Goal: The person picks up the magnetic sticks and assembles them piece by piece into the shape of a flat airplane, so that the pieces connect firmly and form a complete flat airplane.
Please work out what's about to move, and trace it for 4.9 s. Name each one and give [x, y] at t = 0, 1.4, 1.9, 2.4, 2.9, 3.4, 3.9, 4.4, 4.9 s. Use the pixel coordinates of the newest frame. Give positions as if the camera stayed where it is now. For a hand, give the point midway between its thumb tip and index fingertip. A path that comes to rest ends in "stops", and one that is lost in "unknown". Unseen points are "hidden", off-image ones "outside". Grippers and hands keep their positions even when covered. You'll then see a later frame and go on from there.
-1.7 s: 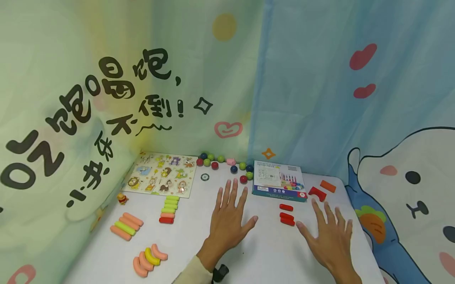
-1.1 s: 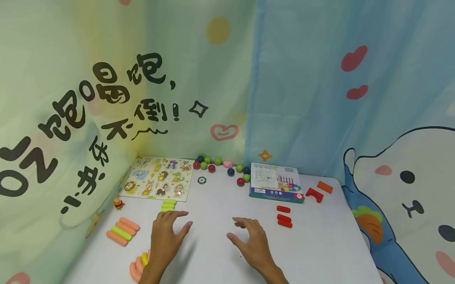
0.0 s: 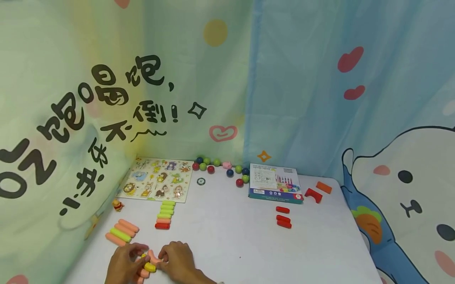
pink curved magnetic stick: [154, 260] [186, 235] [194, 225] [194, 225] [190, 227] [183, 232] [186, 229] stops
yellow curved magnetic stick: [149, 266] [170, 257] [193, 243] [194, 243] [192, 246] [190, 249] stops
short lime magnetic stick: [168, 203] [168, 203] [168, 203] [168, 203] [168, 203] [167, 202] [180, 205] [195, 209] [200, 219]
left hand: [158, 248] [180, 244] [198, 232] [197, 230] [196, 227] [194, 228] [195, 227] [196, 225] [197, 223]
right hand: [166, 258] [194, 232] [203, 221] [203, 218] [197, 214] [179, 206] [191, 204] [207, 208] [206, 218]

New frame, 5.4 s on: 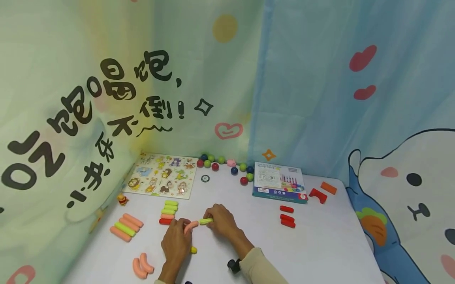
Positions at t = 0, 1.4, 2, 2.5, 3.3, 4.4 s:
short lime magnetic stick: [171, 204] [196, 204] [212, 214] [216, 228] [207, 253] [217, 249]
left hand: [199, 222] [196, 225] [193, 235] [199, 250] [203, 251] [205, 250]
right hand: [212, 220] [203, 205] [220, 213] [222, 227] [210, 251] [222, 247]

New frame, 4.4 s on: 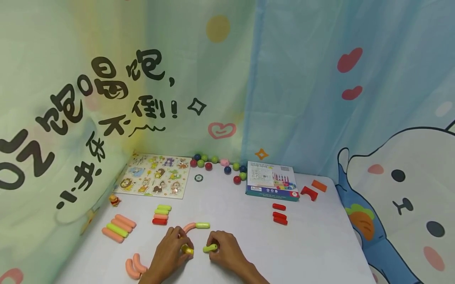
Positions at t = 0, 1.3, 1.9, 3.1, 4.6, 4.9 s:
red magnetic ball: [237, 180] [237, 180] [233, 188] [214, 223] [215, 218] [215, 218]
dark blue magnetic ball: [227, 170] [227, 170] [227, 170] [227, 170] [231, 209] [226, 230]
left hand: [199, 249] [202, 236] [210, 223] [210, 221] [211, 215] [214, 238]
right hand: [216, 246] [228, 199] [237, 186] [219, 207] [234, 207] [229, 227]

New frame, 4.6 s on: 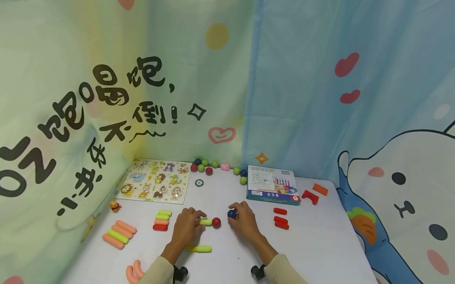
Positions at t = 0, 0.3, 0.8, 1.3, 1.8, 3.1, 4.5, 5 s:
dark blue magnetic ball: [232, 214] [227, 234] [217, 249] [216, 250] [215, 254] stops
short lime magnetic stick: [165, 213] [165, 213] [165, 213] [165, 213] hidden [215, 213] stops
green magnetic ball: [243, 181] [243, 181] [243, 181] [243, 181] [243, 181] [243, 181] [233, 187] [213, 200]
left hand: [212, 220] [214, 243] [213, 247] [213, 247] [186, 214] [220, 208] [223, 217] [223, 218]
right hand: [234, 211] [230, 232] [221, 246] [220, 244] [221, 220] [222, 224] [240, 184] [225, 195]

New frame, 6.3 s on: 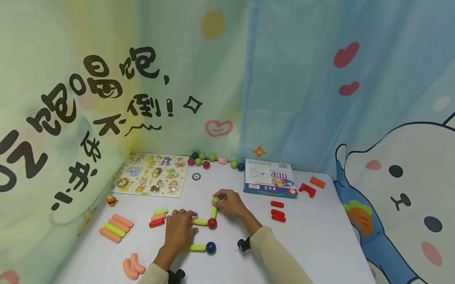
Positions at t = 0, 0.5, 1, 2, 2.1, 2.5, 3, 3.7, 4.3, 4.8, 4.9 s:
pink curved magnetic stick: [136, 264] [136, 264] [136, 264] [147, 250] [150, 250] [175, 215] [205, 191] [206, 191] [215, 191] [217, 195] [217, 196]
left hand: [205, 219] [193, 222] [188, 224] [155, 249] [159, 248] [186, 210] [211, 188] [210, 198] [217, 201] stops
right hand: [220, 198] [218, 199] [216, 199] [215, 222] [215, 222] [214, 222] [215, 222] [220, 189] [223, 188] [222, 193] [222, 195]

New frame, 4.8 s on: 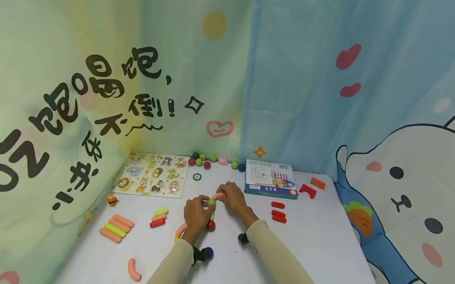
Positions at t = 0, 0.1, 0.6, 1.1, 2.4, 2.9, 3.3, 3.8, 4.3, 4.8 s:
dark blue magnetic ball: [242, 167] [242, 167] [242, 167] [240, 173] [230, 199] stops
long pink magnetic stick: [124, 221] [124, 221] [124, 221] [124, 221] [124, 221] [124, 221] [124, 221] [124, 221] [125, 221] [137, 211]
left hand: [217, 200] [217, 200] [218, 200] [220, 199] [220, 197] [205, 201] [172, 208] [169, 210] [129, 216] [148, 207]
right hand: [223, 194] [223, 195] [234, 177] [243, 172] [232, 197] stops

